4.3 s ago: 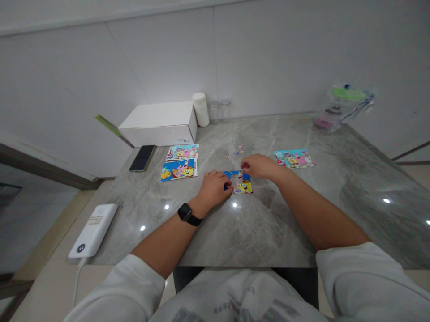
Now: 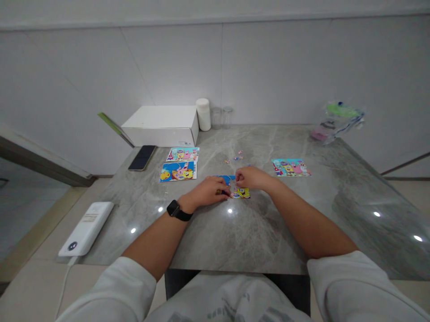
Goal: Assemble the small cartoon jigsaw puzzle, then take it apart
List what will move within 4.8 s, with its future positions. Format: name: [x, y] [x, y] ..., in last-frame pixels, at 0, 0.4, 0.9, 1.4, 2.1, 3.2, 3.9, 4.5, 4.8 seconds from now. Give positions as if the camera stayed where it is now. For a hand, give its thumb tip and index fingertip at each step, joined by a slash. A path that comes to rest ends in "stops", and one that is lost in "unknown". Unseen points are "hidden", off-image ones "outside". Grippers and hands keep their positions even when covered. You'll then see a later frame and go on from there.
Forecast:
orange and pink puzzle piece: [228, 162] [228, 162] [226, 162] [235, 170] [231, 181] [228, 188] [228, 189] hidden hidden
left hand: [229, 198]/[232, 197] [217, 173]/[218, 174] [214, 170]/[216, 170] [217, 173]/[220, 173] [227, 193]/[223, 185] [227, 197]/[223, 187] [227, 197]/[223, 187] [228, 197]/[225, 188] [228, 197]/[228, 191]
right hand: [237, 184]/[237, 182] [239, 165]/[237, 163] [228, 164]/[227, 163] [235, 171]/[235, 170] [232, 182]/[231, 181] [232, 188]/[230, 190] [229, 189]/[230, 188] [241, 170]/[240, 171] [248, 179]/[246, 179]

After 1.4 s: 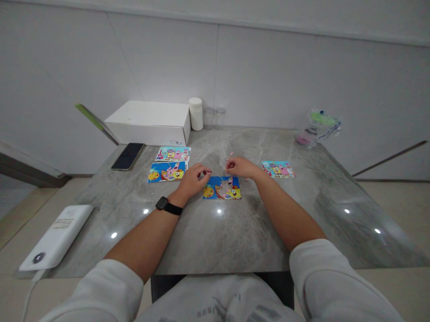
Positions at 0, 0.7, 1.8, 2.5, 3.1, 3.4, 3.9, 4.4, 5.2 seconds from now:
orange and pink puzzle piece: [227, 171] [223, 182] [220, 189] [220, 190] hidden hidden hidden hidden hidden
left hand: [209, 174]/[212, 174] [219, 195]/[215, 186] [219, 198]/[215, 188] [219, 198]/[215, 188] [220, 198]/[217, 189] [220, 198]/[220, 192] [221, 197]/[220, 194] [221, 195]/[220, 192] [214, 175]/[216, 176]
right hand: [227, 173]/[226, 172] [224, 183]/[223, 183] [224, 189]/[222, 191] [221, 190]/[221, 189] [233, 171]/[232, 173] [239, 180]/[238, 181] [250, 173]/[247, 173] [251, 176]/[249, 175] [243, 179]/[244, 177]

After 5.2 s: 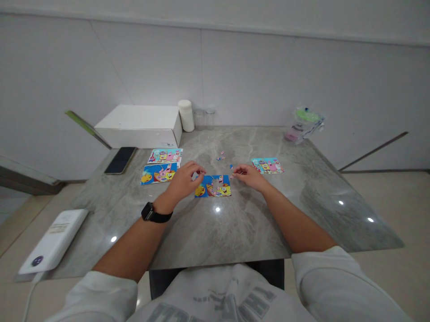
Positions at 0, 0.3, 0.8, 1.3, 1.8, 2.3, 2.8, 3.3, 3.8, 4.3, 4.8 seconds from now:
yellow patterned puzzle piece: [234, 175] [226, 174] [222, 177] [219, 182] [220, 181] [220, 182] [215, 183] [214, 185] [217, 187] [218, 186] [238, 170]
left hand: [203, 175]/[205, 175] [205, 178]/[207, 177] [211, 185]/[212, 183] [211, 184]/[211, 185] [210, 183]/[209, 186] [210, 183]/[209, 185] [211, 185]/[212, 186] [211, 185]/[211, 188] [211, 184]/[210, 188] [208, 184]/[210, 186] [206, 184]/[209, 183]
right hand: [232, 177]/[234, 175] [225, 174]/[226, 173] [222, 178]/[224, 177] [218, 184]/[218, 184] [222, 182]/[219, 182] [221, 182]/[218, 181] [219, 186]/[215, 185] [219, 186]/[215, 186] [218, 187]/[214, 186] [220, 186]/[216, 184] [241, 173]/[237, 169]

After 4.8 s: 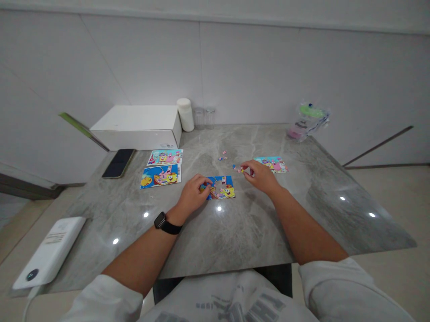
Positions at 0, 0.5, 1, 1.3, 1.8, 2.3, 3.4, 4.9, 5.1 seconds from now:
yellow patterned puzzle piece: [242, 170] [245, 178] stops
pink patterned puzzle piece: [224, 157] [224, 157] [225, 156] [228, 161] [224, 174] [218, 186] [216, 191] hidden hidden
left hand: [208, 186]/[212, 185] [206, 184]/[210, 182] [204, 182]/[207, 180] [205, 183]/[208, 181] [211, 188]/[212, 185] [216, 197]/[214, 194] [216, 197]/[213, 195] [209, 188]/[210, 185] [202, 184]/[201, 178]
right hand: [245, 174]/[240, 169] [245, 172]/[242, 170] [227, 159]/[226, 158] [231, 161]/[231, 161] [224, 176]/[224, 175] [223, 186]/[220, 185] [220, 190]/[218, 190] [233, 168]/[231, 167] [236, 172]/[233, 169]

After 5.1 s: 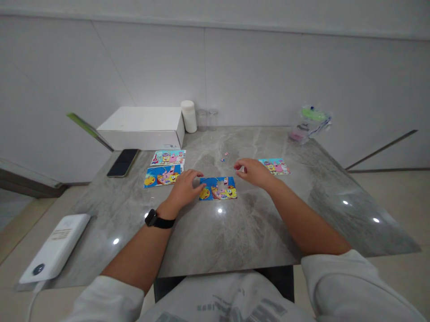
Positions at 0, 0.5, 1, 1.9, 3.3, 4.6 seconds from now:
blue puzzle piece: [236, 168] [236, 168] [236, 168] [236, 167] [219, 180] [220, 180]
left hand: [204, 185]/[204, 178] [208, 195]/[206, 182] [205, 196]/[206, 182] [208, 185]/[209, 178] [219, 198]/[222, 187] [219, 199]/[222, 188]
right hand: [238, 174]/[235, 170] [235, 193]/[232, 186] [232, 194]/[230, 188] [238, 171]/[236, 168] [221, 181]/[219, 182] [223, 182]/[221, 181]

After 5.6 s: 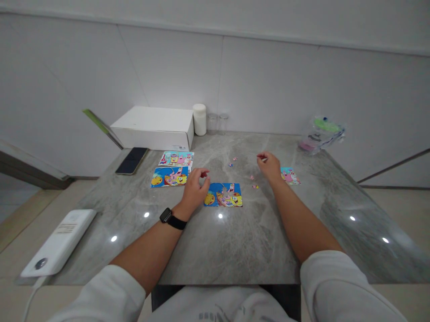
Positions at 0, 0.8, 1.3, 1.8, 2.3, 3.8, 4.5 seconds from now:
blue and pink puzzle piece: [230, 165] [232, 167] [229, 178] [223, 185] [227, 185] [227, 188] [225, 189]
left hand: [207, 178]/[209, 173] [207, 178]/[209, 173] [215, 184]/[217, 180] [218, 186]/[218, 187] [218, 188]/[218, 187] [219, 194]/[223, 190] [219, 194]/[222, 192]
right hand: [259, 159]/[257, 157] [233, 168]/[232, 167] [229, 181]/[230, 177] [223, 187]/[223, 185] [226, 188]/[225, 186] [230, 188]/[228, 187] [226, 190]/[226, 188]

